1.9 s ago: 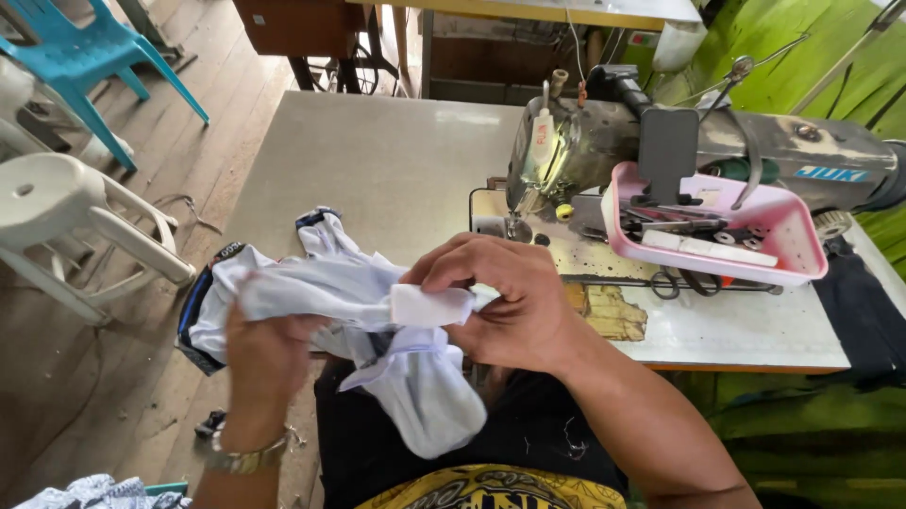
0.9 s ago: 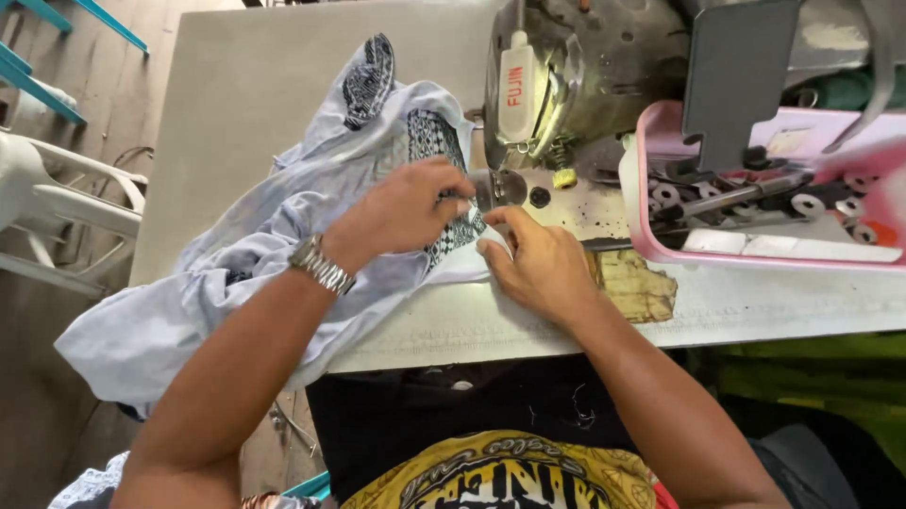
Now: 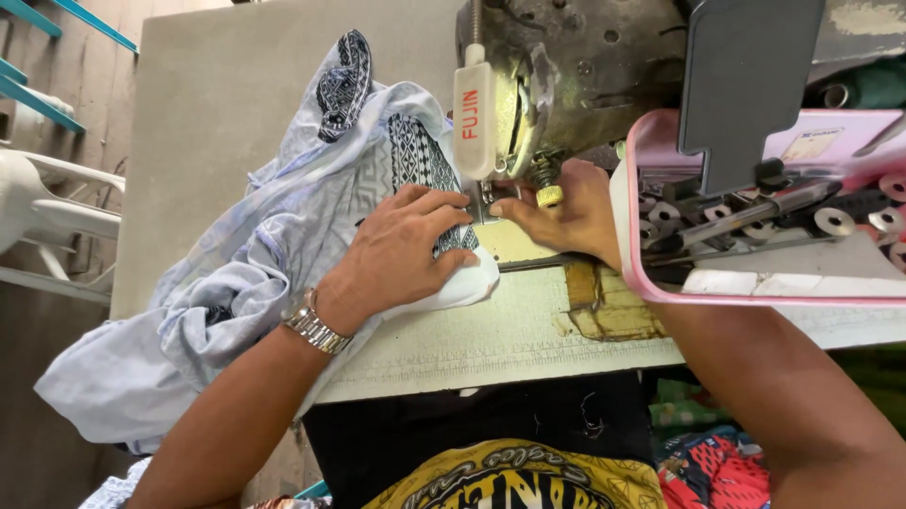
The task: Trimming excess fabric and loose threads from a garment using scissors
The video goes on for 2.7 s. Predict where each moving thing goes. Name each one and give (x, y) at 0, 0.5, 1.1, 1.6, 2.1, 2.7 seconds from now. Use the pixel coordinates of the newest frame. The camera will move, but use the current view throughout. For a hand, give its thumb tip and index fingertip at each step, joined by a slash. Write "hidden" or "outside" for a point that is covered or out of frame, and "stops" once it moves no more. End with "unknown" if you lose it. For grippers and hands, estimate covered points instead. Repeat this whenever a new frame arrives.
pale blue shirt with patterned trim: (276, 254) (279, 239) (297, 222) (297, 219) (306, 225) (306, 225)
left hand: (470, 254)/(472, 221) (471, 261)/(468, 199) (484, 261)/(459, 221) (481, 254)/(461, 213) (462, 326)/(475, 272) (489, 409)/(509, 354)
right hand: (495, 206)/(528, 208) (497, 215)/(514, 191) (505, 241)/(540, 234) (494, 250)/(484, 237) (543, 287)/(533, 274) (577, 404)/(572, 332)

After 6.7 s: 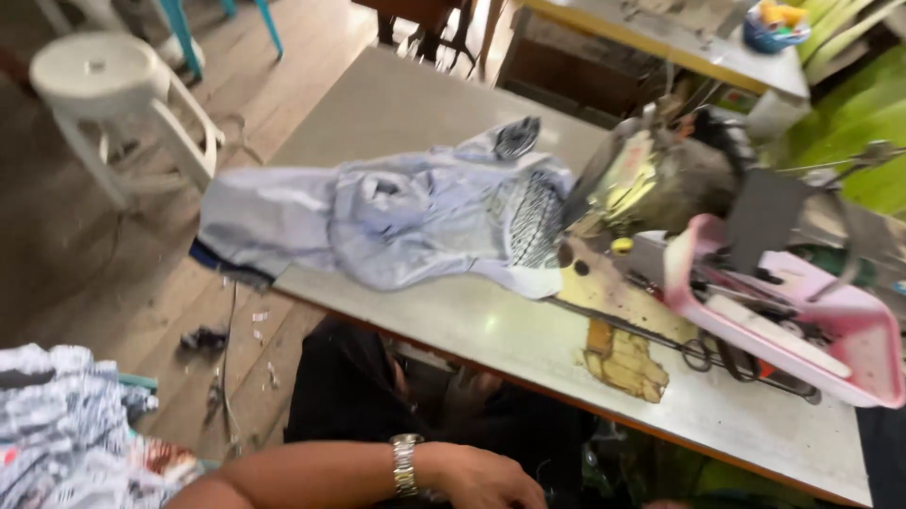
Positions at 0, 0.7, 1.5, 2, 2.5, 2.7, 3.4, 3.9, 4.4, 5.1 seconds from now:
black fabric strip: hidden (492, 371) (505, 315) (494, 309) (487, 312) (488, 311) (552, 330) (531, 343) (491, 325) (487, 331)
left hand: outside (467, 304)/(500, 262) (447, 176)/(459, 154) (488, 263)/(527, 249) (440, 302)/(515, 236) (496, 279)/(523, 255) (557, 293)/(577, 264) (536, 314)/(552, 271) (490, 296)/(491, 278) (496, 297)/(495, 278)

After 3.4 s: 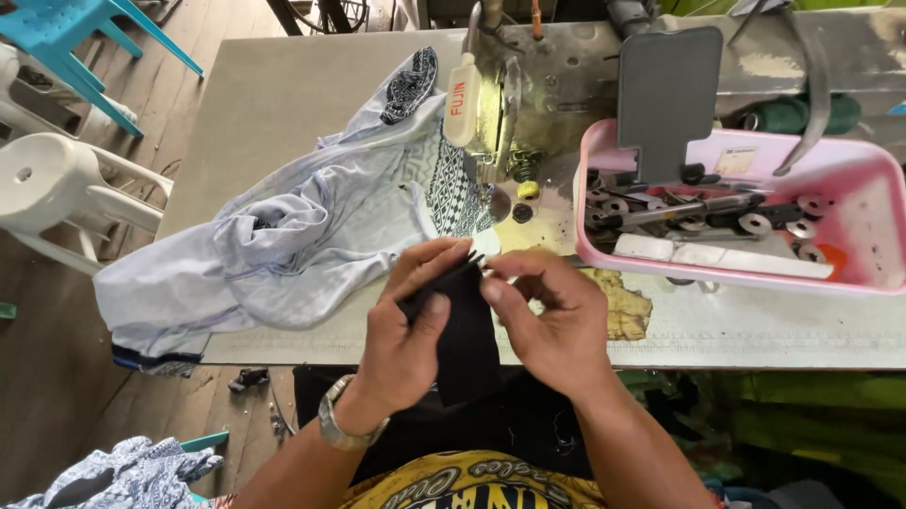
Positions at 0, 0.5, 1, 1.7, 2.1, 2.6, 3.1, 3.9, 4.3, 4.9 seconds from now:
black fabric strip: (462, 328) (451, 344) (395, 345) (392, 354) (399, 351) (385, 341) (404, 340) (427, 294) (455, 300) (408, 321)
left hand: (443, 291)/(465, 242) (434, 320)/(432, 267) (383, 315)/(377, 296) (375, 323)/(366, 302) (374, 316)/(364, 314) (352, 309)/(345, 309) (370, 304)/(360, 299) (369, 246)/(361, 237) (389, 242)/(383, 233) (332, 269)/(337, 261)
right hand: (488, 278)/(492, 261) (490, 318)/(483, 301) (429, 341)/(434, 309) (444, 320)/(449, 311) (437, 321)/(446, 313) (419, 323)/(424, 276) (461, 305)/(437, 265) (439, 301)/(439, 293) (474, 297)/(476, 307) (427, 305)/(434, 322)

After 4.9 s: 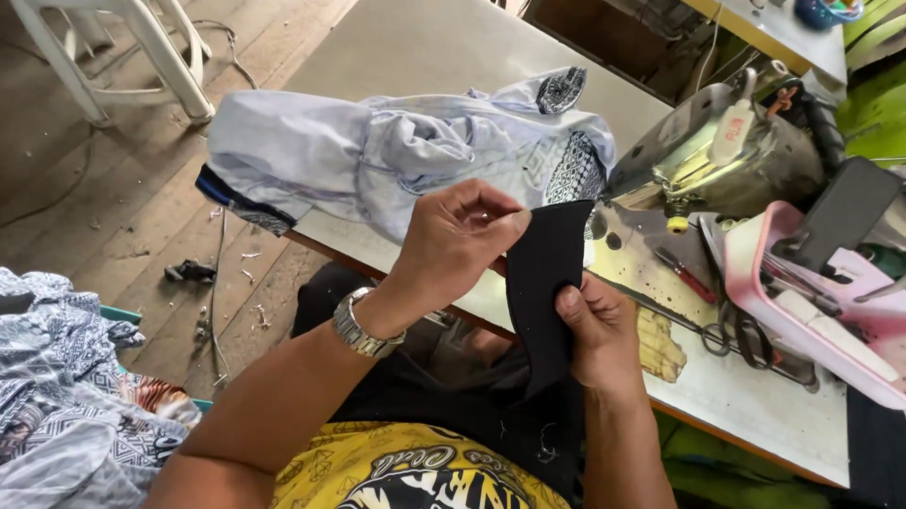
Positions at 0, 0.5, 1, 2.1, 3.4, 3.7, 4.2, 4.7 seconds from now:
black fabric strip: (545, 290) (506, 291) (567, 325) (549, 331) (567, 341) (569, 343) (566, 349) (542, 345)
large metal scissors: (694, 328) (694, 328) (694, 328) (674, 331) (568, 373) (543, 372) (539, 376) (532, 373)
left hand: (519, 215)/(514, 210) (495, 213)/(499, 208) (578, 274)/(577, 273) (580, 284)/(573, 294) (593, 298)/(582, 311) (593, 307)/(589, 309) (585, 307)/(580, 308) (558, 311)/(555, 307)
right hand: (557, 284)/(548, 301) (519, 301)/(518, 306) (578, 338)/(575, 340) (706, 343)/(732, 327) (580, 455)/(561, 429) (527, 442)/(546, 418) (527, 440)/(537, 432) (522, 435)/(525, 429)

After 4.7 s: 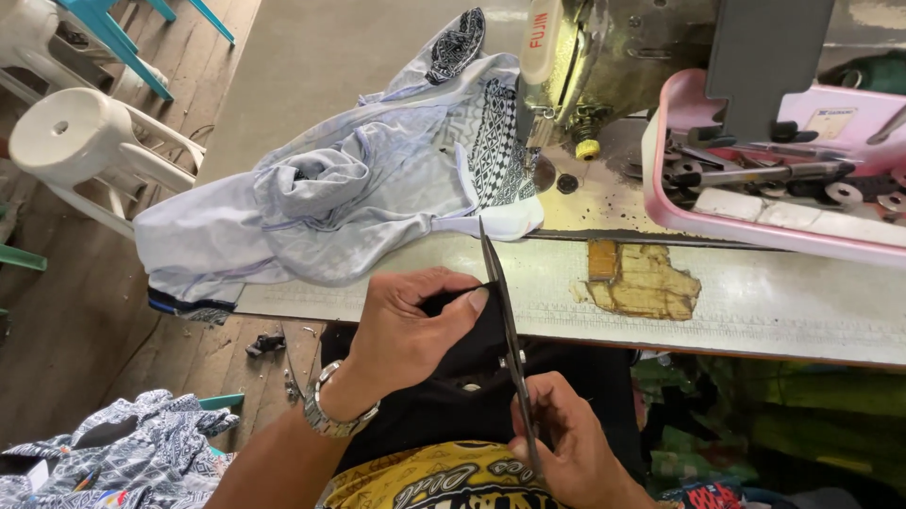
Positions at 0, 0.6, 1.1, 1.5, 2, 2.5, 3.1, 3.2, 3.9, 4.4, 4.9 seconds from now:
black fabric strip: (477, 336) (459, 340) (463, 359) (463, 354) (444, 345) (422, 353) (433, 349) (455, 361) (449, 368) (539, 398) (477, 375)
large metal scissors: (512, 356) (498, 356) (502, 367) (501, 362) (516, 348) (740, 309) outside outside outside outside outside
left hand: (480, 296)/(483, 290) (466, 301)/(469, 293) (473, 322)/(479, 314) (464, 315)/(466, 315) (437, 305)/(446, 292) (424, 315)/(428, 303) (430, 322)/(430, 318) (455, 326)/(452, 330) (461, 335)/(462, 338) (555, 374)/(561, 373) (486, 358)/(501, 349)
right hand: (509, 428)/(521, 418) (496, 430)/(508, 421) (486, 438)/(508, 423) (489, 432)/(512, 429) (528, 429)/(545, 412) (744, 388)/(760, 379) outside outside unknown

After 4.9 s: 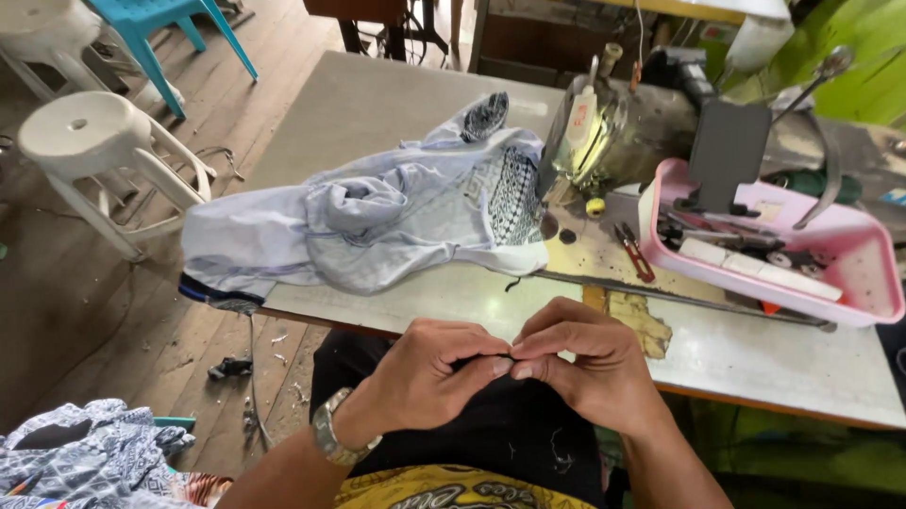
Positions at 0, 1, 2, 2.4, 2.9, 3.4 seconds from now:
black fabric strip: (495, 379) (528, 378) (469, 330) (497, 356) (560, 335) (529, 338)
left hand: (505, 364)/(515, 361) (544, 353)/(542, 341) (474, 306)/(465, 297) (512, 312)/(540, 300) (555, 333)/(563, 310) (520, 320)/(529, 304)
right hand: (515, 371)/(513, 358) (543, 378)/(538, 345) (477, 301)/(470, 289) (535, 320)/(516, 316) (571, 306)/(558, 293) (556, 328)/(557, 313)

